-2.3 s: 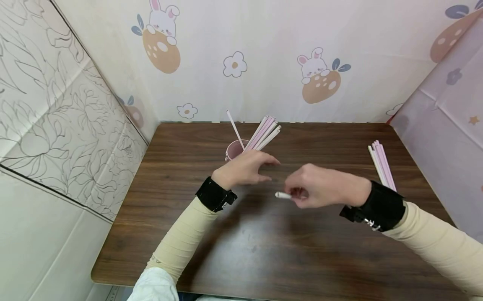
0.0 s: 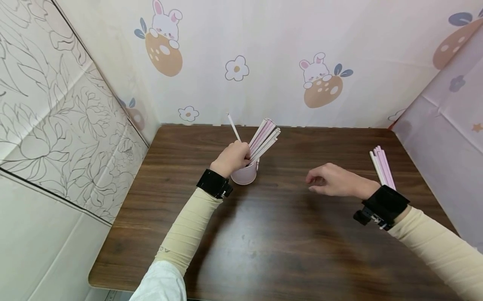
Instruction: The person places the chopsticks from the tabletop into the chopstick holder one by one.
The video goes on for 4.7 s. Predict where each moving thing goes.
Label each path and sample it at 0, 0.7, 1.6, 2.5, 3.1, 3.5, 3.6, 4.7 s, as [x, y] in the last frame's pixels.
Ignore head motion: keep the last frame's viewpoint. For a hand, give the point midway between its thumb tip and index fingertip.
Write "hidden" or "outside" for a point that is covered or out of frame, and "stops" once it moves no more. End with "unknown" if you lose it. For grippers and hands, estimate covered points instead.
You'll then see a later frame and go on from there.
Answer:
white chopstick: [380, 173] [380, 173] [385, 179] [350, 188] [290, 179] [269, 176] [268, 176] [247, 135]
left hand: [253, 162] [292, 182] [288, 193] [288, 192] [279, 186] [274, 188] [272, 188] [249, 154]
right hand: [317, 188] [373, 160] [384, 162] [345, 175] [294, 167] [275, 166] [275, 167] [302, 172]

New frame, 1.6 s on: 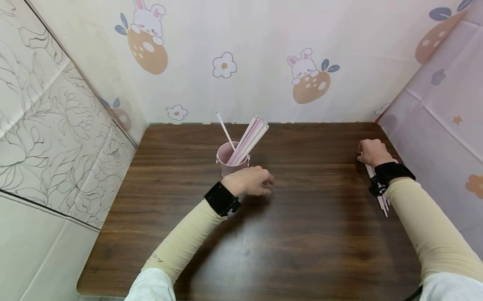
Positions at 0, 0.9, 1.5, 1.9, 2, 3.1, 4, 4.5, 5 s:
white chopstick: [371, 174] [338, 185] [277, 179] [257, 176] [256, 176] [235, 134] [247, 143] hidden hidden
left hand: [279, 190] [279, 189] [269, 183] [265, 186] [263, 186] [239, 152] [242, 159] [285, 161] [292, 175]
right hand: [371, 156] [334, 170] [284, 164] [265, 164] [265, 165] [292, 169] [315, 167] [360, 154] [372, 158]

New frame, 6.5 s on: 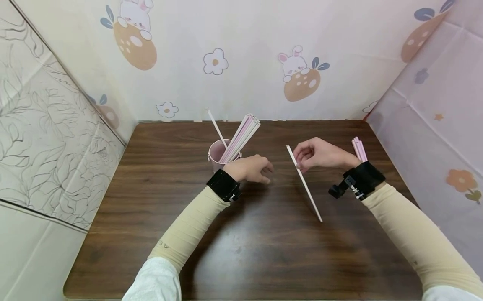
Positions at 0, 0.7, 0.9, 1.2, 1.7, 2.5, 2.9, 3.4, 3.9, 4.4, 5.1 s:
white chopstick: [304, 183] [245, 169] [243, 167] [234, 159] [216, 118] [242, 134] hidden hidden hidden hidden hidden
pink chopstick: hidden hidden hidden hidden hidden hidden [365, 171] [359, 167] [359, 167] [323, 165] [260, 162]
left hand: [279, 178] [266, 172] [262, 171] [254, 158] [231, 129] [237, 150] [275, 155] [286, 183] [279, 183] [282, 181] [270, 173]
right hand: [304, 164] [265, 152] [263, 151] [276, 149] [331, 144] [361, 152] [367, 150] [366, 156] [367, 157] [324, 148] [268, 151]

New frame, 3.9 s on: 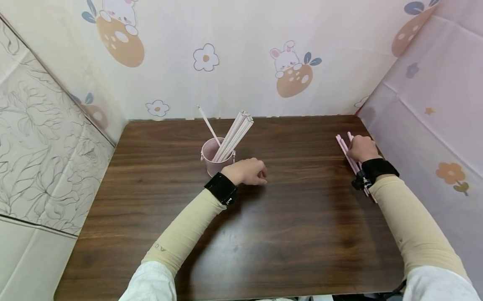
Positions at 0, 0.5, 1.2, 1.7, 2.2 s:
pink chopstick: [352, 163] [317, 162] [254, 162] [238, 158] hidden
left hand: [273, 181] [276, 179] [263, 173] [246, 168] unknown
right hand: [359, 152] [317, 145] [261, 151] [261, 150] unknown

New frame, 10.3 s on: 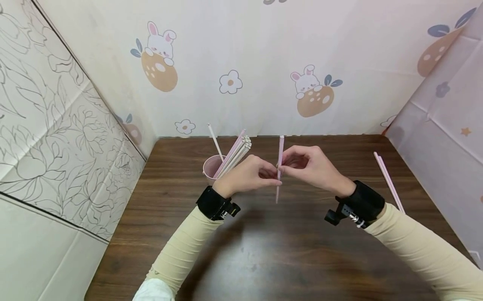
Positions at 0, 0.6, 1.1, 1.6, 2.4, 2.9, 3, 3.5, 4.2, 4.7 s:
pink chopstick: [279, 170] [239, 147] [206, 135] [217, 149] [226, 148] [227, 142] stops
pink chopstick: [388, 181] [388, 181] [388, 181] [388, 181] [388, 181] [382, 175] [381, 175] [374, 176] [322, 174] [280, 181]
left hand: [286, 183] [253, 161] [218, 147] [225, 163] [228, 164] [244, 156] [256, 160] [278, 188] [278, 191] [284, 194]
right hand: [289, 167] [304, 159] [333, 154] [374, 145] [393, 162] [393, 164] [393, 166] [382, 171] [327, 169] [292, 181]

